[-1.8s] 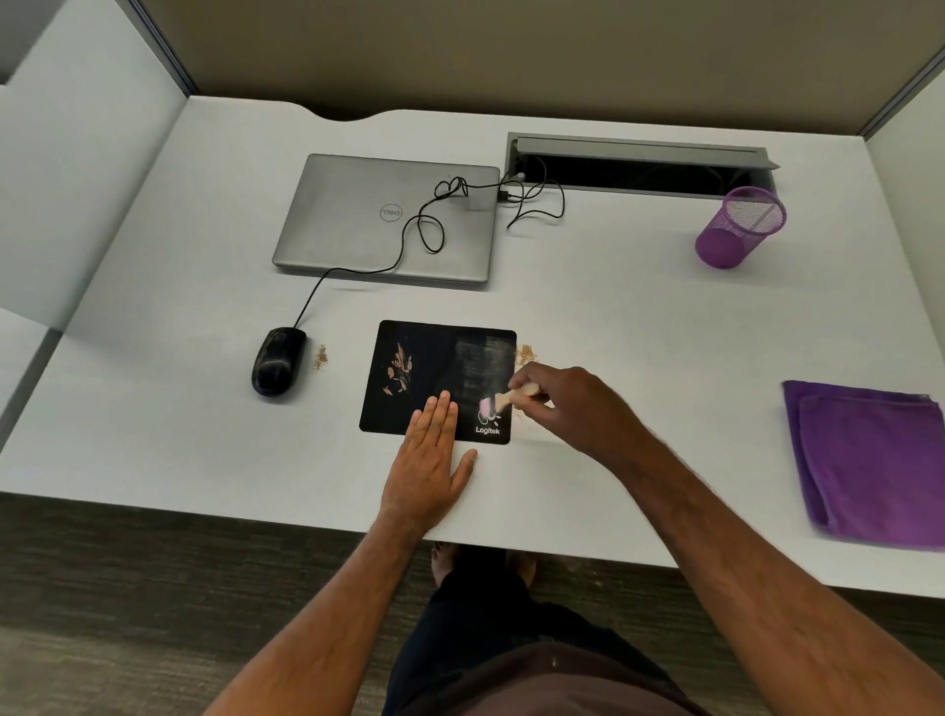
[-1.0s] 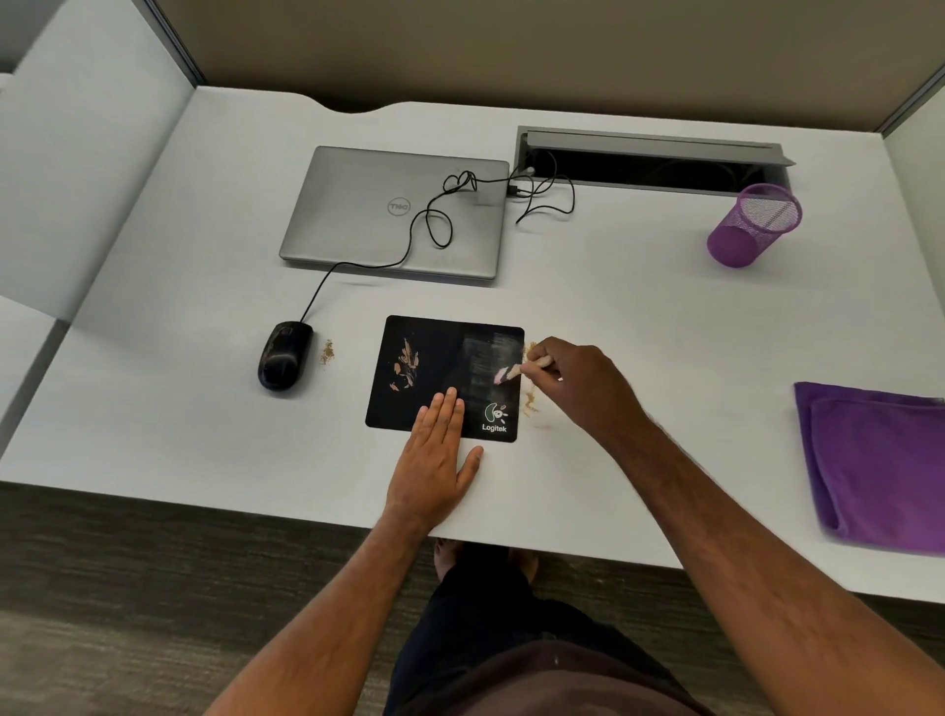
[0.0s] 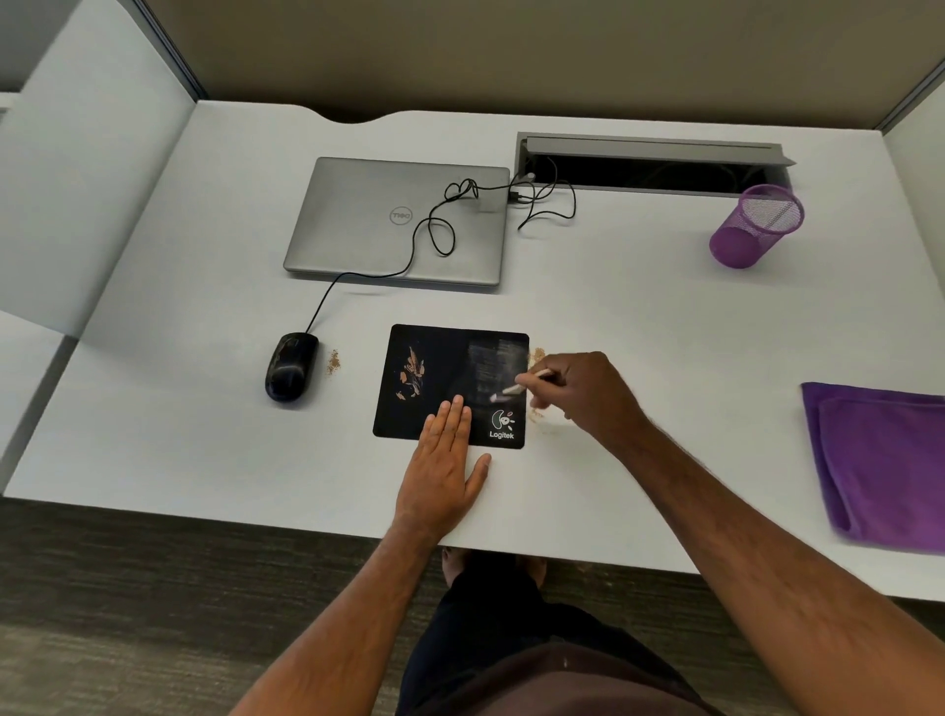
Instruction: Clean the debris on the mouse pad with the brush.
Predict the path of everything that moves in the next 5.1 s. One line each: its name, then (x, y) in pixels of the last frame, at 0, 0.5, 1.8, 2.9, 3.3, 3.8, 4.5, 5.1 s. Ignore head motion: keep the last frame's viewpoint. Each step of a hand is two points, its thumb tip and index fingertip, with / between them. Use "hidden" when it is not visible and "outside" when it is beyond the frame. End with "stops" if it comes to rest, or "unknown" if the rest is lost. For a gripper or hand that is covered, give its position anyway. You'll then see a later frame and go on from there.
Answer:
small wooden brush with pink bristles: (524, 385) (518, 384) (520, 347) (530, 326) (527, 326) (557, 334) (549, 346) (546, 362)
right hand: (522, 378)/(527, 388) (516, 367)/(527, 391) (520, 331)/(525, 353) (536, 300)/(535, 321) (529, 307)/(530, 322) (566, 319)/(561, 330) (566, 330)/(560, 343) (561, 348)/(556, 358)

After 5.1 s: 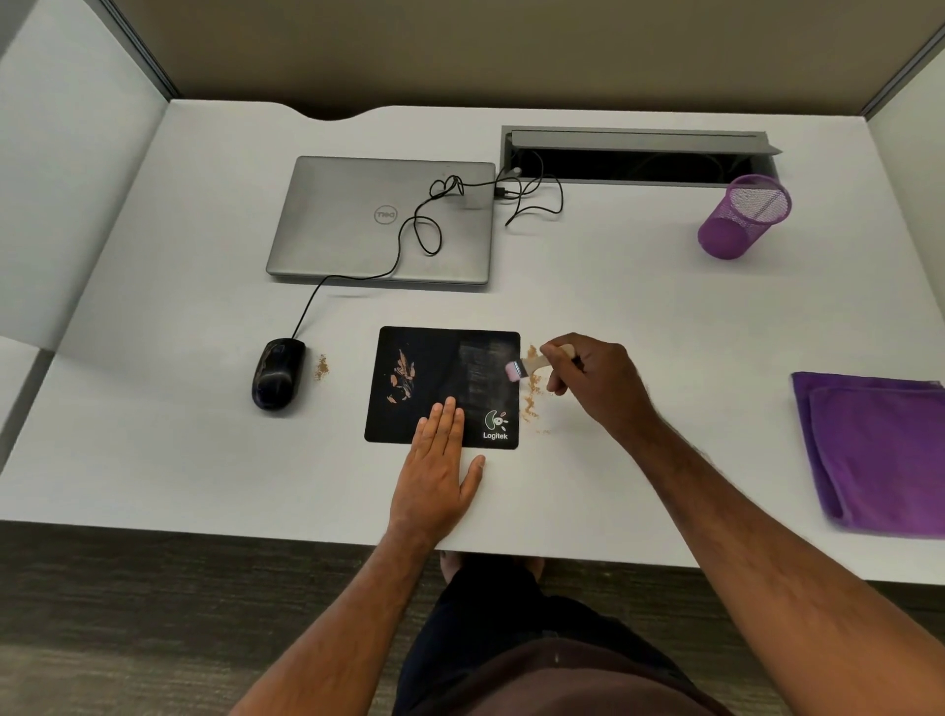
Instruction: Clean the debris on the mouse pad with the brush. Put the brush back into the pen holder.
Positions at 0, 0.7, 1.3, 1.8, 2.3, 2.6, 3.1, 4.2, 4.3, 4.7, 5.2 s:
small wooden brush with pink bristles: (537, 362) (543, 385) (548, 390) (546, 407) (554, 415) (556, 410) (556, 406) (612, 328) (634, 309) (721, 251) (823, 186)
left hand: (479, 456)/(454, 408) (481, 456)/(454, 408) (480, 456)/(455, 408) (480, 457)/(455, 407) (480, 456)/(454, 408) (480, 456)/(454, 408) (480, 458)/(455, 408) (553, 358)/(535, 304) (566, 341)/(548, 288) (615, 303)/(604, 253) (650, 303)/(643, 256)
right hand: (553, 348)/(547, 357) (552, 368)/(550, 385) (559, 373)/(555, 387) (561, 384)/(555, 400) (564, 393)/(563, 409) (566, 391)/(565, 405) (571, 382)/(568, 397) (638, 331)/(641, 328) (657, 315)/(660, 312) (749, 250)/(751, 246) (857, 172)/(850, 174)

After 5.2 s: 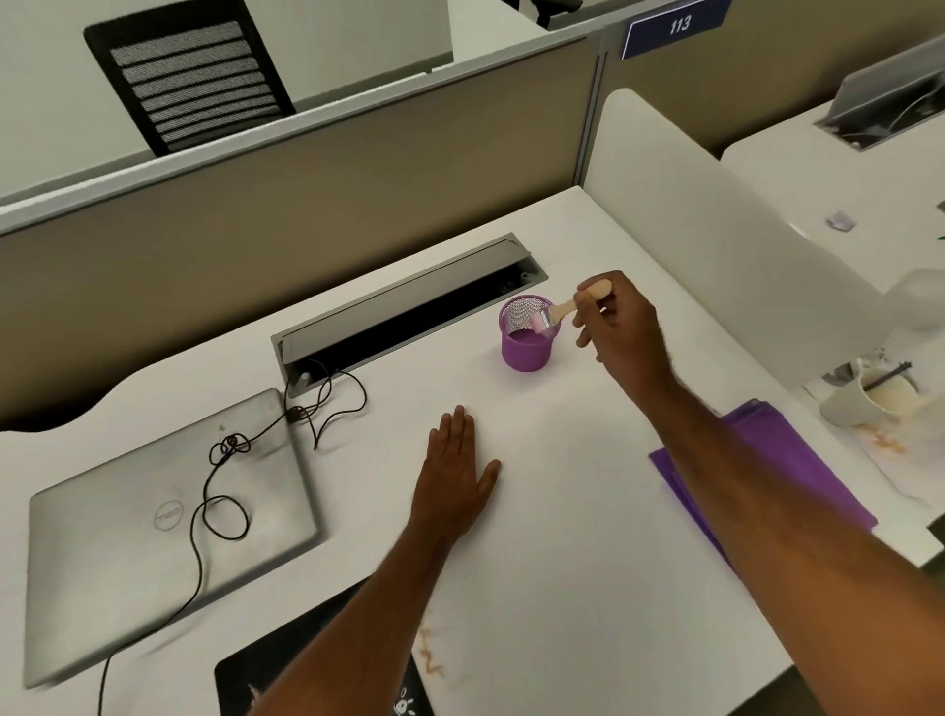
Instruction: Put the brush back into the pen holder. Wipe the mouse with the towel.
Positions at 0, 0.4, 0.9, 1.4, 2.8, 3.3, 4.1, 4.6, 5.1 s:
small wooden brush with pink bristles: (567, 307) (547, 314) stops
purple towel: (775, 465) (775, 465) (775, 465) (775, 465) (728, 487) (737, 475) (539, 556) (456, 563) (442, 592)
left hand: (493, 458)/(463, 412) (495, 458)/(464, 412) (495, 460)/(465, 416) (493, 458)/(464, 411) (649, 510)/(621, 460) (654, 517)/(633, 489) (509, 583)/(492, 555) (435, 600)/(445, 589) (421, 629)/(453, 586)
right hand: (583, 295)/(580, 296) (557, 300)/(561, 301) (547, 302)/(558, 294) (596, 353)/(603, 347) (790, 493)/(812, 483) (768, 474)/(763, 451) (592, 557)/(581, 500) (491, 583)/(480, 510) (421, 662)/(410, 574)

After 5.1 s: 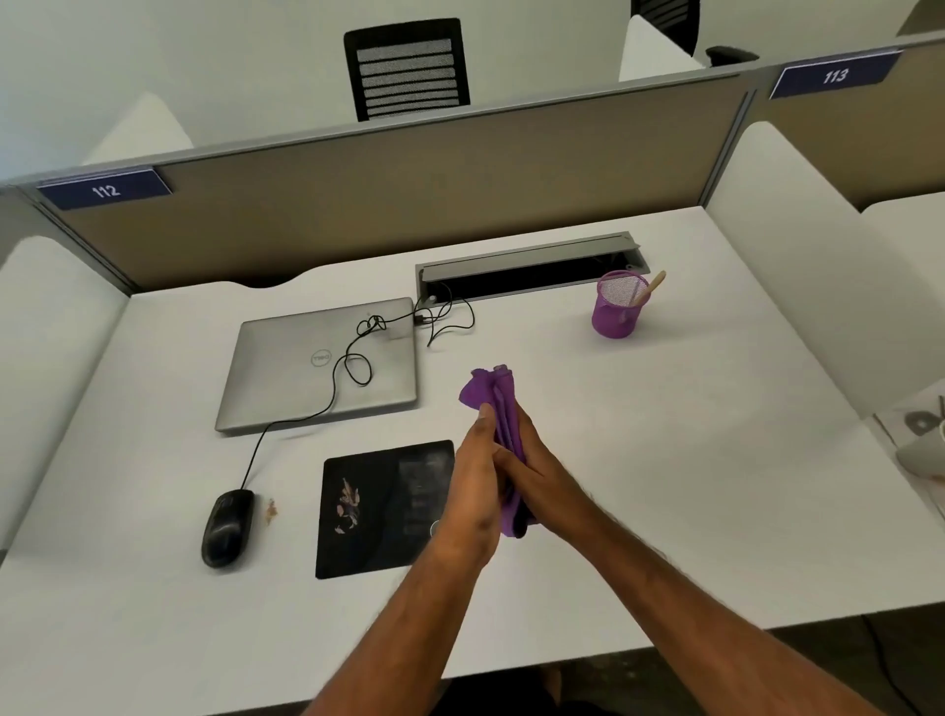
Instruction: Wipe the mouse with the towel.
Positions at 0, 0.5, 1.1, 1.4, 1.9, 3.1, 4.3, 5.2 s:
purple towel: (502, 435) (443, 464) (301, 472) (251, 480) (218, 494) (54, 546) (60, 463) (46, 531)
black wired mouse: (227, 527) (227, 527) (227, 527) (227, 527) (227, 526) (142, 477) (167, 492) (153, 466)
left hand: (496, 406)/(519, 405) (423, 432)/(431, 423) (229, 517)/(177, 522) (232, 542)/(183, 552) (245, 542)/(203, 545) (150, 521)/(119, 516) (180, 513)/(136, 501) (146, 507)/(130, 502)
right hand: (486, 437)/(490, 396) (456, 449)/(454, 427) (340, 454)/(335, 434) (294, 460)/(296, 436) (265, 473)/(272, 447) (167, 522)/(122, 513) (154, 455)/(130, 441) (162, 509)/(124, 498)

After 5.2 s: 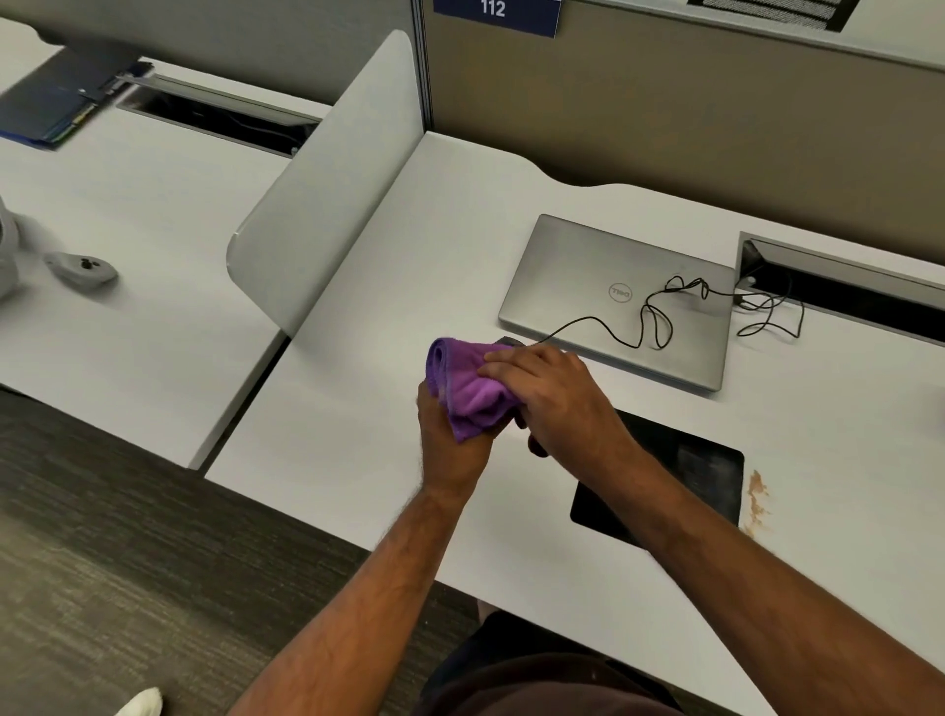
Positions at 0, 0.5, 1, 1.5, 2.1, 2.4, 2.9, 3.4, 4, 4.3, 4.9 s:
purple towel: (472, 387) (516, 342) (517, 349) (576, 330) (539, 328) (484, 373) (557, 337) (528, 354) (516, 339) (487, 355) (553, 317)
black wired mouse: (506, 347) (503, 380) (505, 389) (511, 375) (506, 376) (501, 374) (494, 370) (490, 383) (503, 382) (491, 390) (499, 372)
left hand: (512, 393)/(468, 370) (529, 396)/(487, 363) (523, 407)/(485, 369) (522, 410)/(483, 361) (523, 408)/(482, 365) (520, 396)/(487, 361) (508, 398)/(471, 361) (515, 399)/(479, 367) (523, 405)/(484, 370) (521, 393)/(480, 355) (512, 407)/(472, 365)
right hand: (518, 400)/(489, 371) (542, 365)/(518, 329) (554, 362)/(524, 337) (594, 324)/(577, 306) (559, 339)/(542, 309) (519, 376)/(492, 357) (568, 345)/(553, 333) (559, 361)/(538, 345) (535, 348)/(523, 328) (502, 362)/(499, 335) (552, 329)/(556, 312)

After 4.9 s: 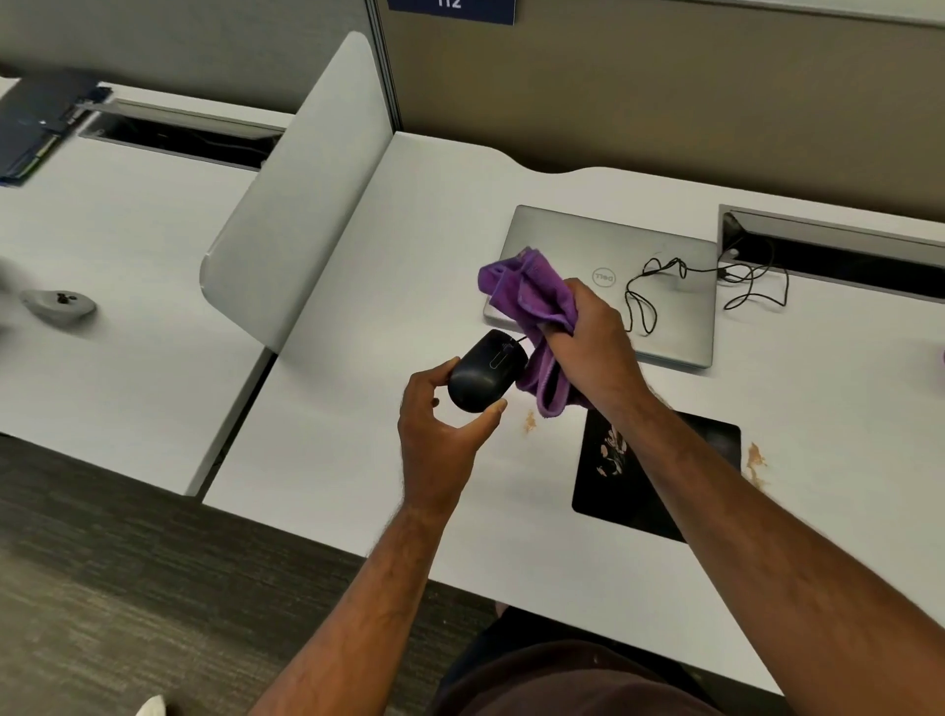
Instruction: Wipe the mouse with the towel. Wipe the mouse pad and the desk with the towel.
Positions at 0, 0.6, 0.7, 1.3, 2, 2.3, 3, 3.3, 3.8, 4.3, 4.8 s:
purple towel: (534, 310) (580, 338) (594, 349) (659, 392) (691, 426) (676, 442) (610, 471) (608, 468) (608, 475) (611, 472) (606, 464)
black wired mouse: (486, 371) (462, 383) (464, 391) (483, 415) stops
left hand: (501, 405)/(457, 366) (479, 408)/(436, 381) (481, 413)/(440, 386) (505, 441)/(461, 419) (519, 448)/(463, 419) (582, 500)/(547, 454) (604, 517)/(569, 464) stops
right hand: (535, 322)/(537, 304) (584, 347)/(586, 327) (596, 354)/(599, 336) (658, 388)/(664, 367) (689, 424)/(697, 399) (680, 444)/(682, 418) (618, 503)/(606, 457) (610, 485)/(606, 444) (630, 499)/(604, 466) (634, 504)/(607, 468) (628, 491)/(603, 462)

